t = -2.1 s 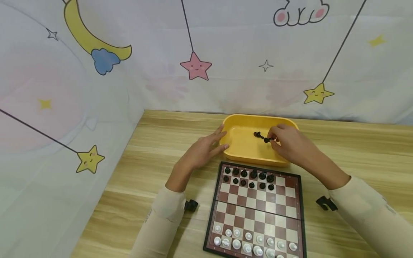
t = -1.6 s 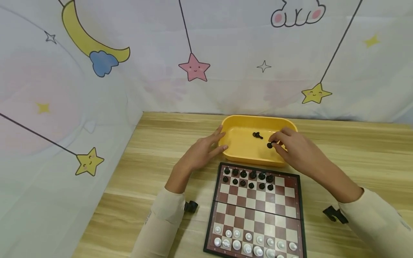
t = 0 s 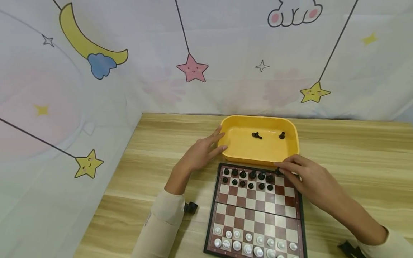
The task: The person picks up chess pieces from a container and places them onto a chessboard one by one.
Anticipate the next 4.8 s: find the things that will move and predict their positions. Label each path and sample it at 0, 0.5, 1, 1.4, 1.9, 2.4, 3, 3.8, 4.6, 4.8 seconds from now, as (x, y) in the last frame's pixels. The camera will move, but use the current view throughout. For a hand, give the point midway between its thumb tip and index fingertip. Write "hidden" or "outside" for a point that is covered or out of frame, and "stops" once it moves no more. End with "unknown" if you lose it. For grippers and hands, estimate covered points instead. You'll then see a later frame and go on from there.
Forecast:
black chess knight: (278, 171) (279, 177) stops
right hand: (273, 169) (274, 175) (274, 176) (273, 176) (275, 167) (273, 150) (267, 140) (259, 136) (255, 139) (256, 138)

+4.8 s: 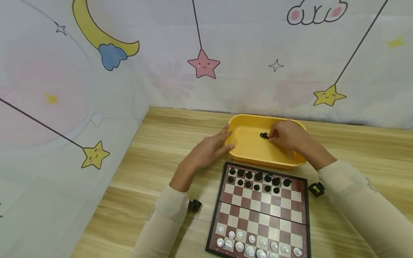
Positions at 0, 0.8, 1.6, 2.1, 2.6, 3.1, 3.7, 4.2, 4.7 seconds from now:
black chess pawn: (267, 137) (267, 136) (273, 137) (280, 139) (287, 146) (291, 154) (290, 166) (290, 176) (292, 182)
right hand: (265, 139) (266, 138) (271, 136) (278, 140) (284, 146) (288, 156) (288, 168) (288, 177) (286, 184)

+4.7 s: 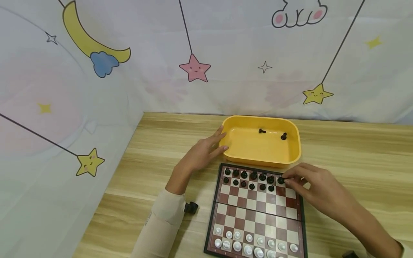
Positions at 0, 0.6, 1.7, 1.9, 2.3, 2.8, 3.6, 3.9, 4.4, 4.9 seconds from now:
black chess pawn: (284, 179) (282, 186) (281, 189) stops
right hand: (279, 181) (278, 187) (277, 188) (279, 187) (282, 176) (280, 159) (269, 139) (267, 136) (266, 134) (273, 131)

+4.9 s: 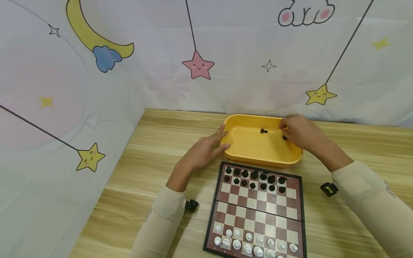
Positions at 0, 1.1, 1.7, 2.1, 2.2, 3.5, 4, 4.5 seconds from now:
black chess rook: (285, 137) (284, 135) (289, 136) (290, 138) (291, 139) (300, 171) (297, 178) (293, 182)
right hand: (275, 130) (281, 134) (284, 136) (286, 139) (288, 141) (298, 171) (294, 177) (289, 181)

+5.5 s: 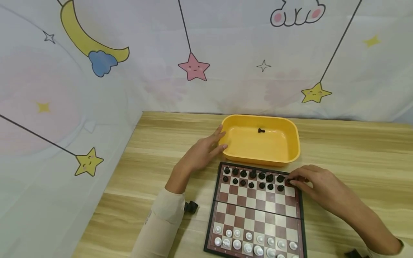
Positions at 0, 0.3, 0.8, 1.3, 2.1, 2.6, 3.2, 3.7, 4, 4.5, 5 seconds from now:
right hand: (285, 181) (285, 180) (288, 166) (280, 151) (271, 137) (267, 132) (264, 130) (263, 130) (259, 130) (257, 134) (259, 134)

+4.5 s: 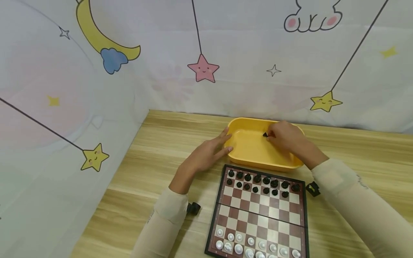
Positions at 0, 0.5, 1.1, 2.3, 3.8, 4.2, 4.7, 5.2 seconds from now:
black chess pawn: (266, 135) (266, 136) (269, 136) (291, 157) (297, 194) stops
right hand: (264, 139) (266, 138) (266, 136) (288, 158) (294, 194) stops

